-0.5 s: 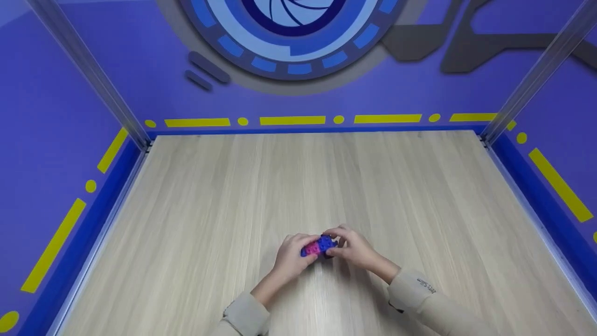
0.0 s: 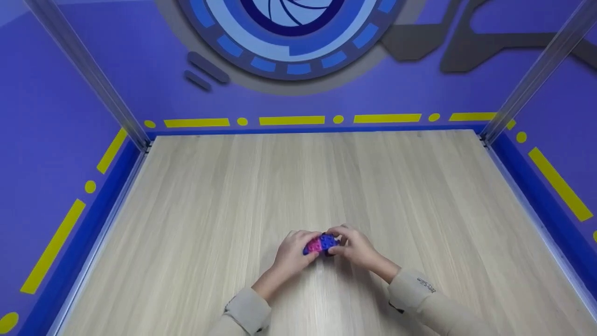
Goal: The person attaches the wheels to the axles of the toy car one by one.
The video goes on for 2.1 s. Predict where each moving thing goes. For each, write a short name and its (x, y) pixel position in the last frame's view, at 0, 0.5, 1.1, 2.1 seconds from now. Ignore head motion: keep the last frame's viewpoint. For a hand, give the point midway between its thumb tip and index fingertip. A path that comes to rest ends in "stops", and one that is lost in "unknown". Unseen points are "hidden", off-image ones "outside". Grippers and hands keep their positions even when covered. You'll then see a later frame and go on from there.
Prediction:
blue and pink toy block car: (320, 245) (324, 236) (333, 218) (335, 213)
left hand: (324, 245) (324, 237) (326, 218) (328, 212)
right hand: (331, 245) (338, 237) (348, 219) (350, 213)

